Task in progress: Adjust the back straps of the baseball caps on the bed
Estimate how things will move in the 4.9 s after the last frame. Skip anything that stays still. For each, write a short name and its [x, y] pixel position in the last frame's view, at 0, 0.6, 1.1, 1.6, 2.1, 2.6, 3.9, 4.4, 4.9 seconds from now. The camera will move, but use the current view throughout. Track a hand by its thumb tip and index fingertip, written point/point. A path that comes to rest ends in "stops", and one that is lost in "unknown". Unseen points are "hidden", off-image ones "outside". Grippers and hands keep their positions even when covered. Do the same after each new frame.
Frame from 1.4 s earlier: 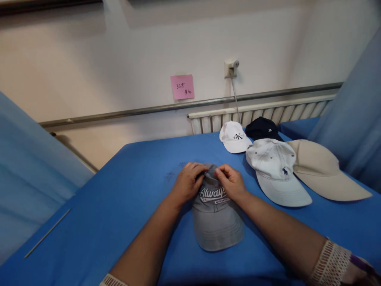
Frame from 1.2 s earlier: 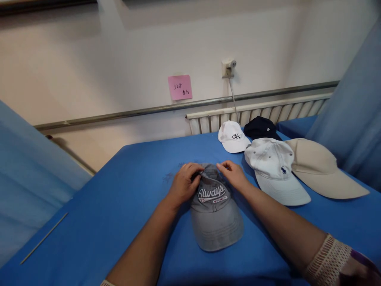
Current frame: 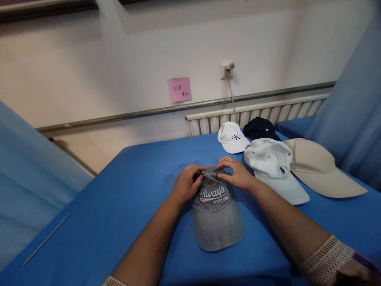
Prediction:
gray "Always" baseball cap: [215, 207] [216, 207] [216, 208] [216, 207] [214, 204] [219, 181] [224, 165] stops
left hand: [201, 177]/[206, 171] [202, 175]/[207, 169] [205, 177]/[208, 168] [205, 173]/[207, 165] [203, 167]/[205, 162] [218, 154]/[218, 152] [219, 142]/[219, 140] [207, 161]/[207, 161] [209, 184]/[207, 190]
right hand: [218, 176]/[216, 171] [220, 168]/[222, 171] [219, 171]/[220, 173] [214, 182]/[218, 178] [217, 176]/[220, 178] [194, 229]/[200, 225] [198, 206]/[199, 204] [198, 205]/[199, 205] [202, 205]/[204, 206]

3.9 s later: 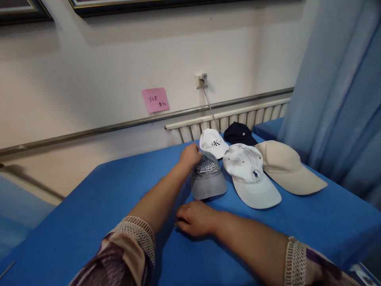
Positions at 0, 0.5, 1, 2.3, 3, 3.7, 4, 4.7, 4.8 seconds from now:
gray "Always" baseball cap: [207, 175] [205, 178] [205, 178] [205, 178] [205, 178] [205, 178] [205, 178] [201, 182] [201, 182]
left hand: [199, 153]/[199, 151] [186, 175]/[186, 175] [190, 199]/[188, 206] [174, 174]/[168, 157] [164, 166]/[145, 147] [167, 167]/[150, 146] [168, 167]/[152, 147] [182, 186]/[182, 181] [182, 188]/[181, 183]
right hand: [176, 228]/[179, 225] [176, 227]/[179, 225] [182, 225]/[183, 226] [192, 166]/[193, 147] [206, 150]/[209, 130] [204, 150]/[207, 130] [204, 151]/[206, 131] [201, 165]/[202, 151] [201, 167]/[200, 156]

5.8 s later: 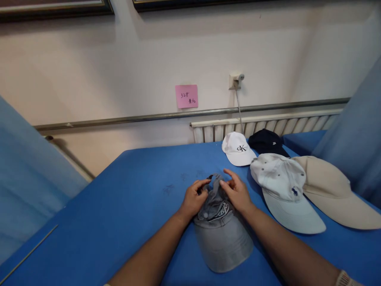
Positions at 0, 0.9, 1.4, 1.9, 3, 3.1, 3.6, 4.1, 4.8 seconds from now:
left hand: [206, 191]/[211, 182] [208, 186]/[206, 178] [211, 186]/[208, 178] [211, 188]/[208, 179] [211, 189]/[210, 183] [211, 189]/[210, 183] [211, 186]/[211, 185] [214, 191]/[213, 183] [213, 189]/[210, 182]
right hand: [221, 183]/[222, 172] [219, 190]/[213, 190] [216, 189]/[215, 186] [216, 189]/[215, 187] stops

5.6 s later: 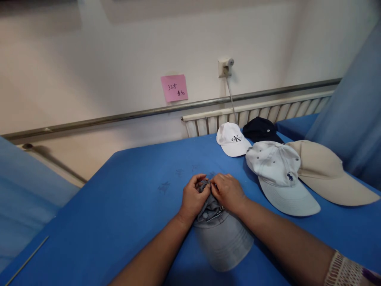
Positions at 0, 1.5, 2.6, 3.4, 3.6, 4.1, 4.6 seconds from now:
gray "Always" baseball cap: [221, 225] [218, 222] [217, 214] [151, 183] [149, 185] [145, 192] [145, 192]
pale blue Polo baseball cap: [280, 176] [280, 176] [280, 176] [280, 176] [280, 176] [280, 176] [266, 178]
left hand: [210, 185]/[206, 176] [198, 174]/[195, 174] [196, 194]/[198, 194] [184, 195]/[187, 188] [171, 202]/[177, 200] [231, 176]/[228, 166] [238, 169]/[238, 170]
right hand: [213, 184]/[212, 186] [212, 182]/[212, 184] [215, 180]/[214, 178] [202, 210]/[196, 205] [202, 209]/[196, 205] [203, 205]/[195, 200] [206, 207]/[196, 205]

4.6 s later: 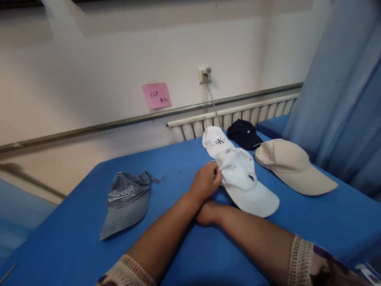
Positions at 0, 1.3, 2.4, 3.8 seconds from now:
pale blue Polo baseball cap: [243, 180] [210, 177] [214, 177] [210, 176]
left hand: [219, 173]/[219, 174] [191, 200]/[186, 203] [192, 196]/[190, 197] [195, 202]/[201, 203]
right hand: [191, 214]/[181, 213] [192, 187]/[193, 189] [193, 186]/[188, 191] [195, 185]/[197, 193]

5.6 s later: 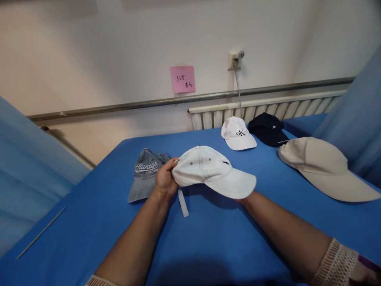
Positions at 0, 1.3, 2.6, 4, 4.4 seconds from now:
pale blue Polo baseball cap: [210, 171] [204, 154] [147, 166] [146, 170] [146, 170]
white CK baseball cap: [238, 133] [238, 133] [238, 133] [215, 148] [218, 149]
left hand: [179, 163]/[180, 159] [204, 172]/[202, 169] [146, 174]/[136, 164] [195, 165]/[197, 161] [206, 173]/[208, 163]

